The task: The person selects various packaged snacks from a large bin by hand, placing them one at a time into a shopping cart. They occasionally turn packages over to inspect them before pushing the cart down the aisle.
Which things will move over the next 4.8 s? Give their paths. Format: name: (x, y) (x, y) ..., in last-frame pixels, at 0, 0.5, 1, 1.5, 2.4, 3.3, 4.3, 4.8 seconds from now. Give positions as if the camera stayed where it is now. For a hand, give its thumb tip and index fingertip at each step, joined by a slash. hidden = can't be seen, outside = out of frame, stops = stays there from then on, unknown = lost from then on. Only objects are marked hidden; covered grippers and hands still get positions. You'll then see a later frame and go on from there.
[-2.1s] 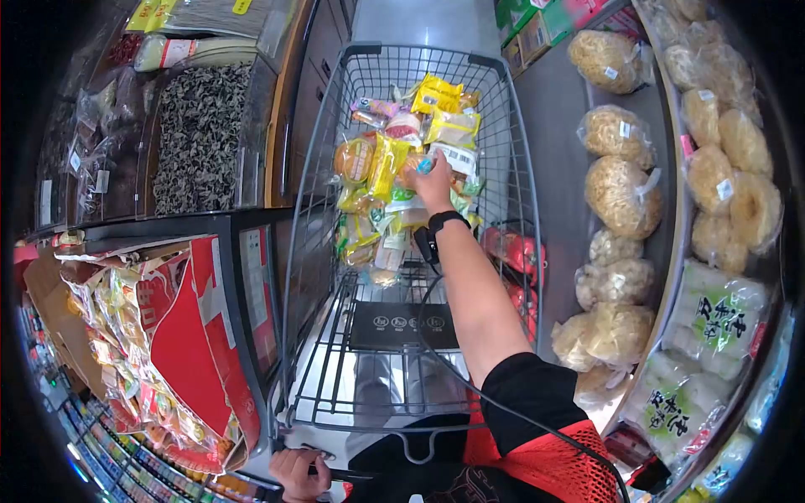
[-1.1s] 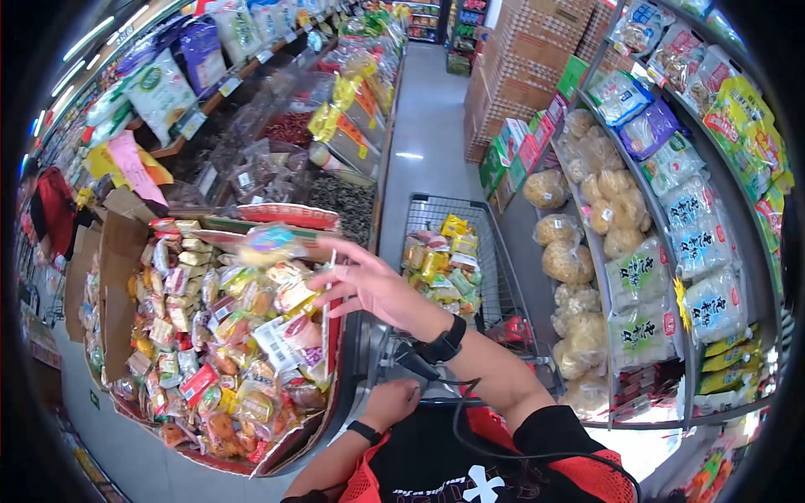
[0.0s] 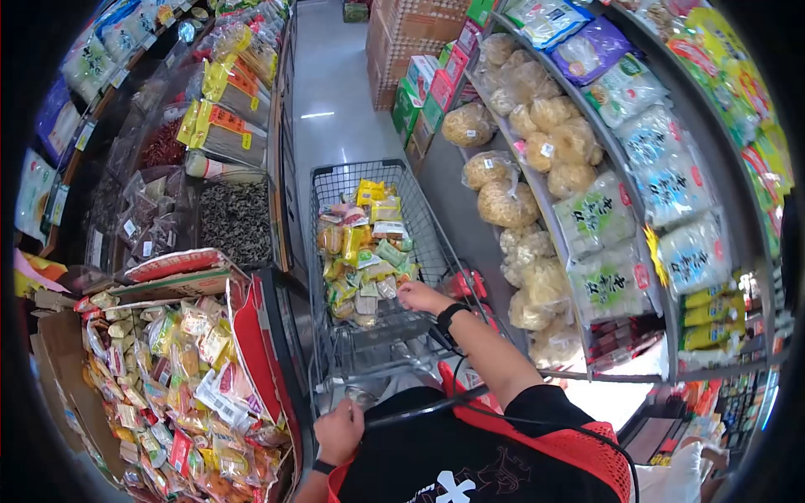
yellow snack packet: (351, 243) (350, 251) (360, 312) (110, 316) (148, 354) stops
white snack packet with green logo: (367, 259) (367, 259) (367, 259) (367, 259) (367, 259) (368, 262) (145, 415) hidden
left hand: (356, 406)/(353, 407) (345, 395)/(345, 392) (353, 401)/(349, 404) (354, 422)/(351, 423) (356, 407)/(354, 407) (356, 395)/(357, 389) (144, 430)/(147, 410) (308, 418)/(309, 413)
right hand: (397, 293)/(397, 300) (353, 262)/(357, 264) (363, 307)/(364, 316) (168, 429)/(165, 417) (409, 281)/(408, 286) (380, 260)/(380, 262) (384, 399)/(384, 393) (382, 375)/(381, 369)

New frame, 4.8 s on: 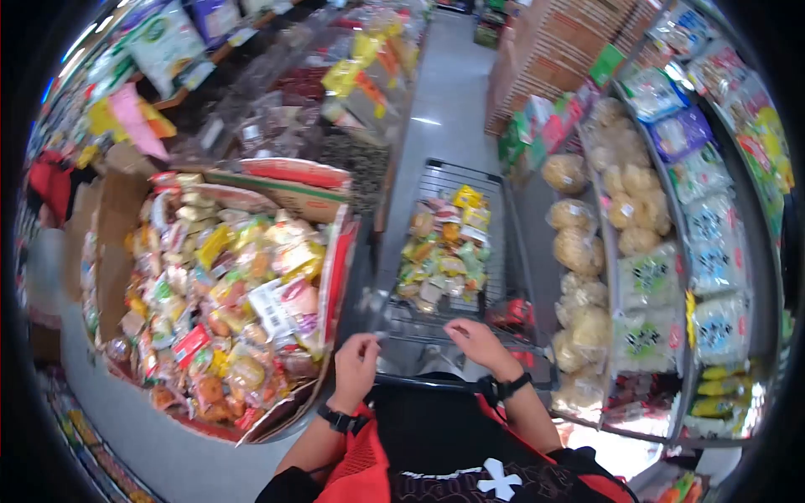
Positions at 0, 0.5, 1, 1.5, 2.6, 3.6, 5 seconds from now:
pale green snack packet: (470, 260) (470, 260) (464, 252) (454, 272) (277, 344) hidden hidden
pink and white cake packet: (447, 216) (447, 216) (447, 216) (447, 216) (447, 216) (447, 216) (437, 236)
left hand: (369, 344)/(371, 340) (406, 315)/(406, 302) (391, 306)/(386, 299) (401, 312)/(394, 308) (283, 355)/(283, 351) (310, 334)/(315, 332) (406, 313)/(407, 310)
right hand: (450, 331)/(448, 328) (493, 275)/(492, 277) (469, 253)/(471, 244) (455, 278)/(456, 260) (428, 354)/(429, 340) (427, 359)/(429, 343) (447, 239)/(444, 229)

